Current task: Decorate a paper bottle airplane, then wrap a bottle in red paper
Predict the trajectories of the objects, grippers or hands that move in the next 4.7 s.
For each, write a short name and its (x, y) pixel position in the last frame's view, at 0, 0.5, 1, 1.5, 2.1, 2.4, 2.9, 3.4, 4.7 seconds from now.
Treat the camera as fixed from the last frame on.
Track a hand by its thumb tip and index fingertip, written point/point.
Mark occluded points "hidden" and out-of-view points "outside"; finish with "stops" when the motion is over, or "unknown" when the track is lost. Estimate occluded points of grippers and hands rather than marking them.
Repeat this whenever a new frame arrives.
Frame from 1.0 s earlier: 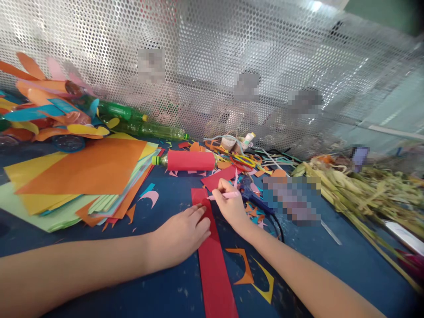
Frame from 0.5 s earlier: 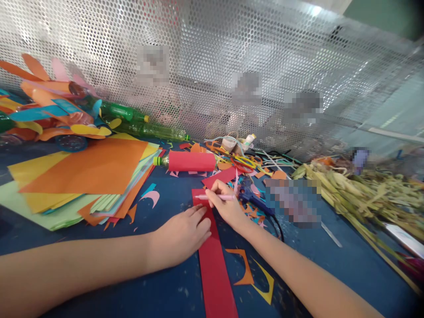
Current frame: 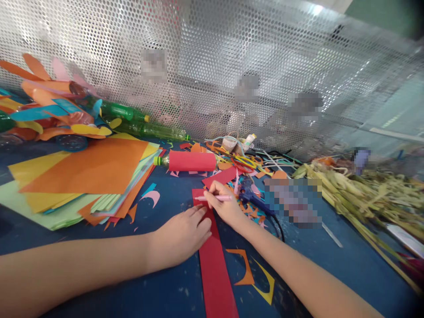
long red paper strip: (213, 256) (213, 256) (213, 256) (213, 256) (209, 246) (208, 246) (208, 246) (208, 246) (205, 242)
pink pen: (215, 198) (217, 197) (226, 195) (226, 195) (232, 188) (227, 193) (223, 195) (218, 196) (226, 179)
left hand: (210, 232)/(205, 230) (210, 231)/(206, 230) (210, 232)/(205, 229) (210, 231)/(206, 231) (205, 209)/(202, 214) (198, 198)/(198, 202) (199, 202)/(201, 206) (202, 201)/(204, 204) (197, 204)/(197, 184)
right hand: (206, 192)/(213, 199) (210, 190)/(217, 198) (220, 188)/(229, 196) (220, 188)/(228, 196) (226, 178)/(228, 187) (226, 179)/(225, 192) (216, 183)/(220, 196) (216, 183)/(213, 195) (248, 168)/(244, 166)

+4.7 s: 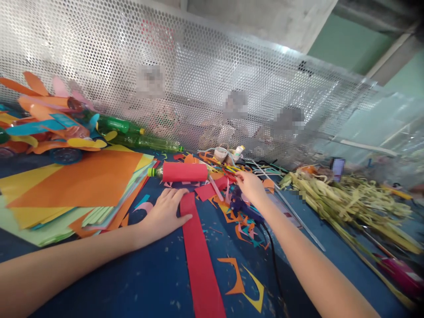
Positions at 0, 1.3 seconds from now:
long red paper strip: (197, 252) (203, 215)
orange-handled scissors: (231, 172) (229, 212)
left hand: (189, 213)/(189, 194) (208, 173)/(208, 178)
right hand: (237, 177)/(234, 175) (213, 200)/(212, 213)

